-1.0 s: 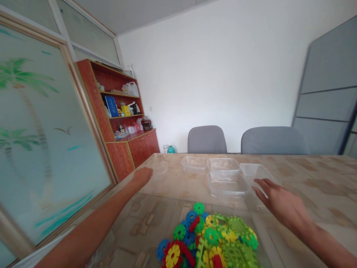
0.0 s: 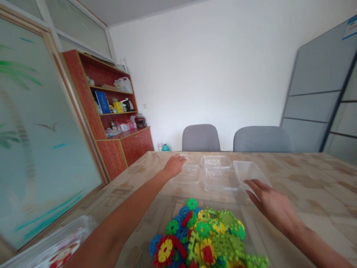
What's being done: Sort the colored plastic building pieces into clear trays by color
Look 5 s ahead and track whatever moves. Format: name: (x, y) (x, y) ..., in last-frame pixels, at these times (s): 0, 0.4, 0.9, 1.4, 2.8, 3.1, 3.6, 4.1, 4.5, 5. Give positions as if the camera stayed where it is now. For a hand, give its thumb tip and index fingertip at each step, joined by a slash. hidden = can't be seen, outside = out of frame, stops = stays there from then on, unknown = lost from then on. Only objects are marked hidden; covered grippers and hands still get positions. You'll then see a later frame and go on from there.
pile of colored building pieces: (202, 240) (202, 240) (202, 240) outside outside outside outside outside outside outside
right hand: (251, 189)/(244, 183) (237, 188)/(230, 190) (279, 241)/(264, 215) outside (207, 255)/(205, 254) (217, 221)/(225, 235) (225, 245)/(215, 225) outside (241, 264)/(227, 235) (224, 242)/(214, 235)

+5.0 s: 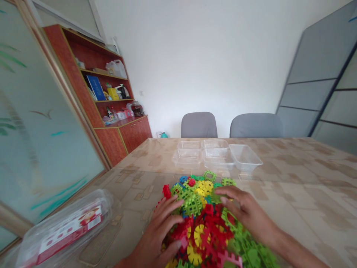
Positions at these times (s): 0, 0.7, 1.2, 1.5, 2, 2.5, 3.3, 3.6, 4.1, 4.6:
pile of colored building pieces: (202, 225) (211, 222) stops
bunch of red building pieces: hidden (186, 235) (185, 230) (192, 240) (195, 246) (210, 250) (213, 257) (220, 261) (215, 226) (214, 152)
red frame building pieces: hidden hidden (215, 223) (221, 217) (218, 234) (233, 227) (237, 217) (233, 213) (235, 189) (226, 151)
left hand: (180, 240)/(184, 226) (188, 242)/(190, 233) (178, 224)/(182, 211) (186, 238)/(191, 218) (196, 253)/(203, 221) outside/(225, 229) outside/(231, 249) outside/(226, 256) (224, 250)/(228, 209) (216, 152)/(213, 149)
right hand: (220, 200)/(212, 197) (234, 250)/(219, 244) (230, 222)/(226, 227) (229, 214)/(230, 218) (228, 237)/(221, 231) (231, 219)/(227, 218) (237, 210)/(233, 214) (237, 209)/(234, 211) (237, 183)/(236, 187) (225, 150)/(226, 150)

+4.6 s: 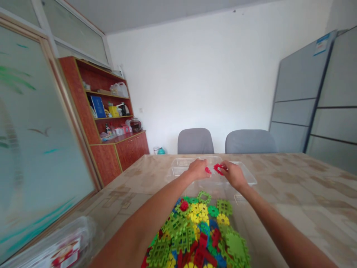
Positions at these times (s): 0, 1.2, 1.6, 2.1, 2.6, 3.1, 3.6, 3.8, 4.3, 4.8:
bunch of red building pieces: (208, 170) (207, 183) (207, 183) (207, 183) (207, 183) (207, 183) (207, 183) (207, 183) (207, 183) hidden
red frame building pieces: (220, 169) (218, 182) stops
red window building piece: hidden hidden hidden hidden (185, 255) (184, 243) (183, 222) (187, 227) (208, 240) (203, 189)
red square lattice piece: hidden hidden hidden hidden hidden hidden (206, 242) (210, 239) (225, 246) (220, 240)
left hand: (210, 170)/(208, 167) outside/(207, 264) outside/(197, 267) (186, 248)/(200, 233) outside/(200, 244) (184, 263)/(194, 224) (184, 237)/(187, 206) (186, 241)/(189, 210) (214, 258)/(217, 222) (204, 198)/(209, 177)
right hand: (219, 168)/(221, 168) (217, 265)/(207, 254) (214, 249)/(214, 259) (217, 249)/(215, 257) outside outside (210, 232)/(211, 242) (222, 240)/(214, 222) (239, 252)/(234, 247) (233, 267)/(215, 235)

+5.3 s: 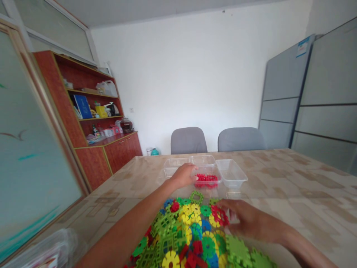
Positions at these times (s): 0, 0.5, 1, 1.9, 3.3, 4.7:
red square lattice piece: (220, 216) (210, 172) (209, 179) hidden hidden hidden
red flat building piece: hidden hidden hidden (158, 256) (189, 190) (200, 182)
left hand: (199, 177)/(200, 171) (154, 211)/(160, 201) (142, 222)/(151, 210) outside/(164, 241) (189, 198)/(192, 188) (177, 225)/(185, 217)
right hand: (228, 230)/(215, 217) (207, 175)/(207, 172) (209, 175)/(210, 176) outside/(193, 256) unknown

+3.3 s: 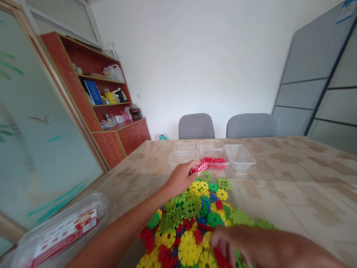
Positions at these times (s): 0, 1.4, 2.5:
red flat building piece: (199, 168) (210, 161) hidden
left hand: (198, 175)/(201, 168) (189, 195)/(196, 190) unknown

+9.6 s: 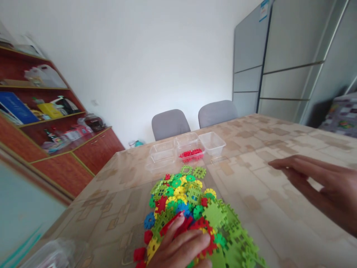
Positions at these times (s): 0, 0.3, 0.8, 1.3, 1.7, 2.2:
left hand: (202, 262)/(204, 238) (192, 264)/(206, 259) (167, 232)/(178, 213) (182, 239)/(190, 222) (179, 230)/(186, 220) (173, 227)/(179, 214)

